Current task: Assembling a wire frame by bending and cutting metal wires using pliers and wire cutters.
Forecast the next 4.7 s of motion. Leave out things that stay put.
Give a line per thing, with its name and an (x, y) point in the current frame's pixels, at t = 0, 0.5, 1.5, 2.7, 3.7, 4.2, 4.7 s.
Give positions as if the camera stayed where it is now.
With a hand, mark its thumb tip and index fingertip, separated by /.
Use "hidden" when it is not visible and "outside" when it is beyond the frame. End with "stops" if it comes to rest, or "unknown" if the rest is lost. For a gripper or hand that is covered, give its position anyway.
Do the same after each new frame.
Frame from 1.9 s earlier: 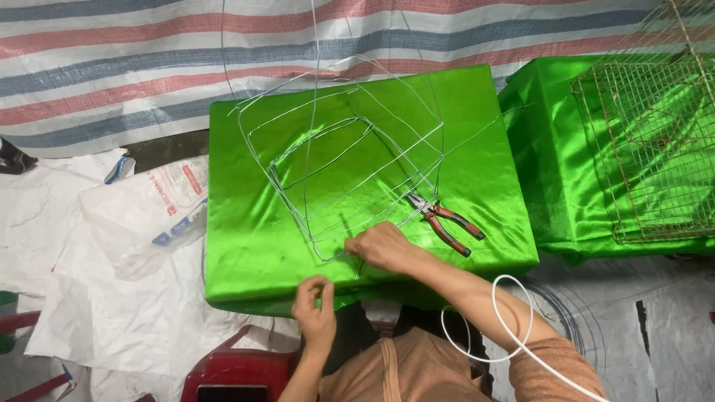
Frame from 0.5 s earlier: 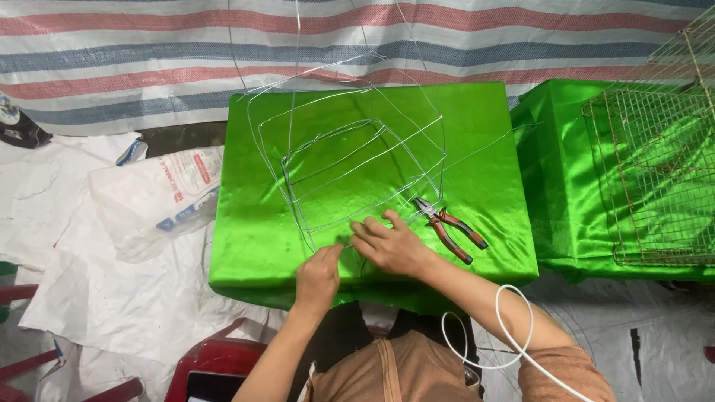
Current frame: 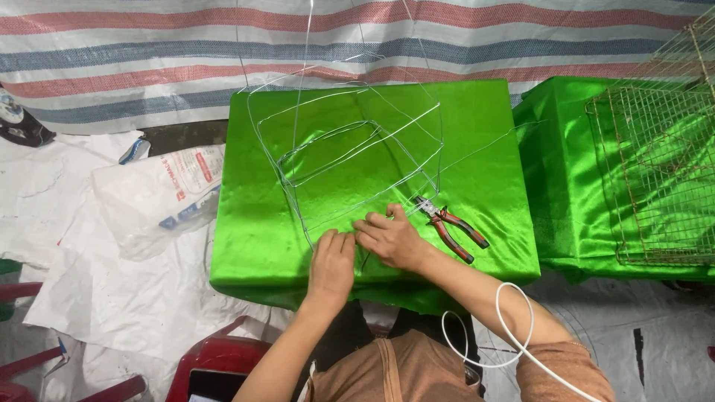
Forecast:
silver wire frame: (344, 151) (343, 144) (271, 66) (292, 104) (322, 130) (316, 132) (324, 142)
long single metal wire: (463, 160) (463, 159) (467, 169) (454, 163) (360, 237) hidden hidden
left hand: (350, 243)/(353, 237) (344, 241)/(353, 236) (231, 110)/(251, 105) (177, 188)/(193, 179) (214, 132)/(237, 129) (230, 127)/(251, 123) (244, 134)/(260, 143)
right hand: (361, 238)/(359, 235) (382, 244)/(378, 240) (349, 208)/(343, 205) (346, 190)/(360, 173) (277, 130)/(262, 123) (324, 113)/(302, 107) (276, 64)/(279, 79)

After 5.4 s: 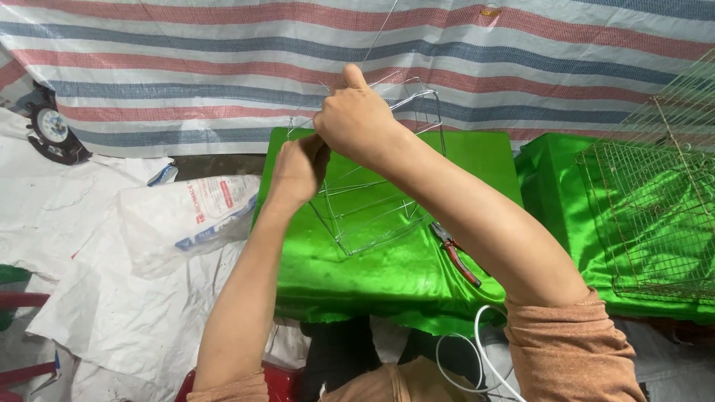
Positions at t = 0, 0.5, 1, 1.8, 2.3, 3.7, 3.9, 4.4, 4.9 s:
silver wire frame: (363, 173) (366, 178) (366, 165) (379, 158) (376, 163) (396, 173) (400, 171) (398, 172) (395, 169)
long single metal wire: (380, 31) (424, 58) (559, 108) (481, 204) (438, 256) (428, 232) (432, 231) (428, 215) hidden
left hand: (328, 145)/(324, 163) (332, 140)/(328, 165) (330, 149)/(337, 156) (332, 152)/(345, 158) (329, 152)/(342, 155) (345, 163)/(354, 167) (348, 162)/(352, 151) (364, 179)/(354, 174) (345, 166)/(348, 183)
right hand: (329, 126)/(348, 137) (339, 121)/(352, 131) (357, 140)/(353, 134) (367, 173)/(359, 145) (360, 141)/(353, 142) (363, 157)/(363, 160) (364, 155)/(364, 159) (366, 172)/(366, 170) (357, 172)/(368, 173)

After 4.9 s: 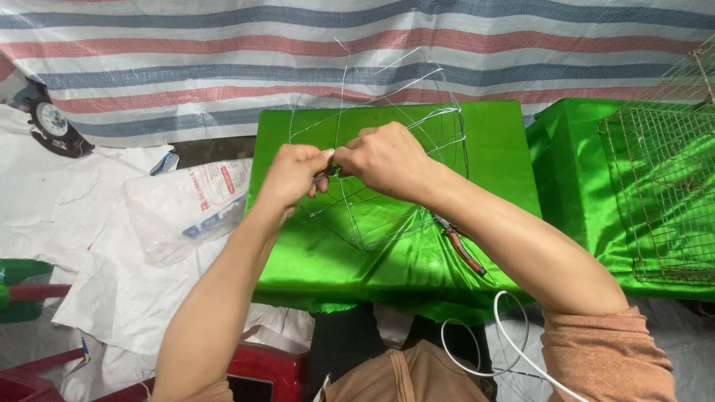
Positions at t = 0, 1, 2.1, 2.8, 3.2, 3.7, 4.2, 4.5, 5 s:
silver wire frame: (382, 156) (384, 151) (400, 139) (338, 92) (261, 97) (275, 124) (272, 153) (297, 162) (308, 183)
red and black pliers: (458, 242) (458, 242) (458, 242) (458, 233) (458, 229) (442, 267) (375, 267) (388, 273) (396, 279)
long single metal wire: hidden hidden hidden (386, 101) (434, 129) (459, 191) (425, 154) (425, 164) (439, 168)
left hand: (328, 156)/(332, 174) (331, 158)/(341, 164) (346, 158)/(352, 167) (245, 93)/(240, 118) (268, 157)/(272, 168) (319, 202)/(333, 201) (347, 227)/(351, 220) (366, 238)/(368, 231) (378, 247)/(382, 241)
right hand: (339, 164)/(352, 164) (338, 151)/(351, 143) (374, 183)/(363, 164) (451, 172)/(428, 165) (459, 251)/(468, 244) (443, 296)/(443, 288) (382, 316)/(367, 278) (390, 320)/(380, 281) (394, 329)/(388, 291)

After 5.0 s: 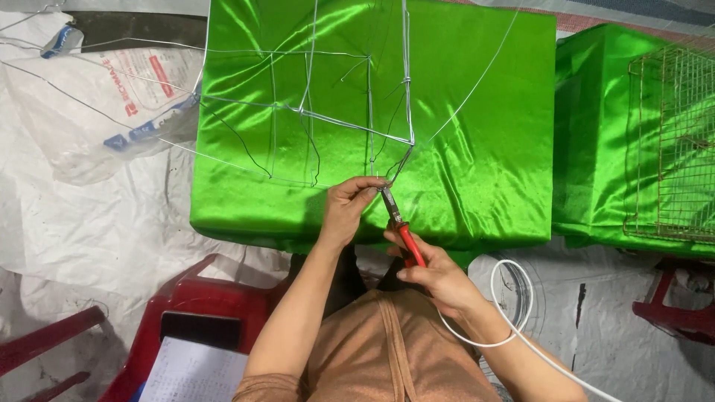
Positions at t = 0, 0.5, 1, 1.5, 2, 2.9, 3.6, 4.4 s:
silver wire frame: (293, 95) (294, 111) (295, 112) (301, 115) (317, 117) (312, 119) (291, 119) (275, 106)
long single metal wire: (469, 95) (485, 102) (502, 122) (505, 128) (492, 113) (489, 125) (485, 127) (454, 105)
right hand: (394, 281)/(386, 238) (390, 279)/(385, 239) (388, 279)/(381, 240) (385, 280)/(382, 240) (376, 273)/(379, 234) (379, 278)/(375, 241) (394, 269)/(385, 250) (406, 271)/(401, 238)

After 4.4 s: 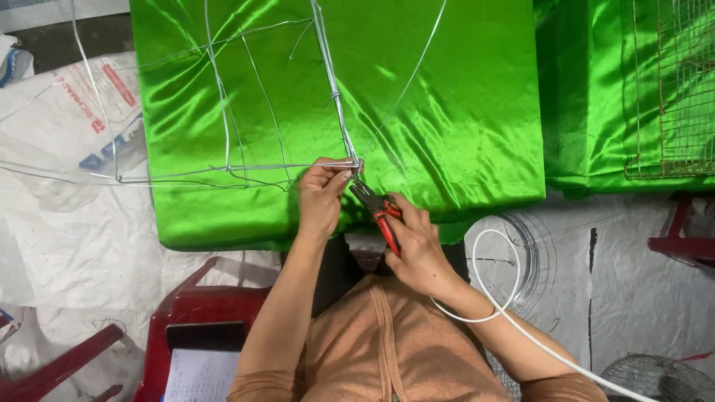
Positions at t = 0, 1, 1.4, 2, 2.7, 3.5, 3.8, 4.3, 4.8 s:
silver wire frame: (218, 106) (214, 100) (214, 100) (204, 101) (212, 98) (215, 97) (216, 100) (218, 101) (212, 101)
long single metal wire: (417, 69) (367, 54) (358, 57) (329, 50) (342, 53) (356, 50) (343, 47) stops
left hand: (351, 171)/(345, 161) (352, 164)/(343, 128) (354, 159)/(356, 132) (353, 145)/(351, 144) stops
right hand: (391, 258)/(382, 223) (396, 260)/(364, 219) (396, 254)/(368, 220) (388, 247)/(365, 219) (395, 242)/(378, 224) (392, 242)/(372, 223) (395, 246)/(366, 215) (408, 239)/(374, 213) (405, 233)/(381, 219)

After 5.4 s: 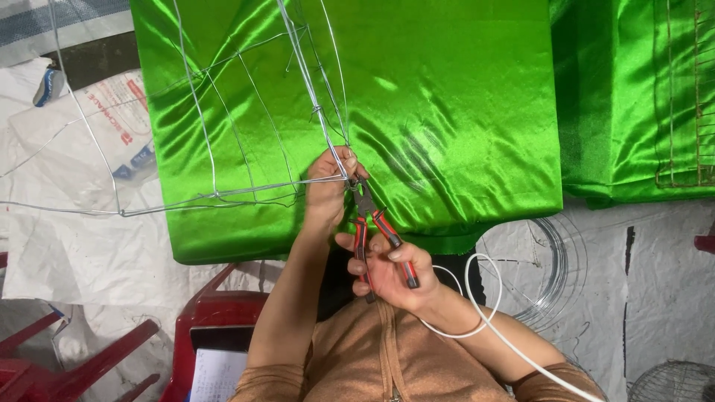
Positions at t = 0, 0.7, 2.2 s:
long single metal wire: (338, 65) (356, 68) (350, 63)
right hand: (393, 260)/(382, 254) (402, 269)/(374, 252) (407, 264)/(370, 238)

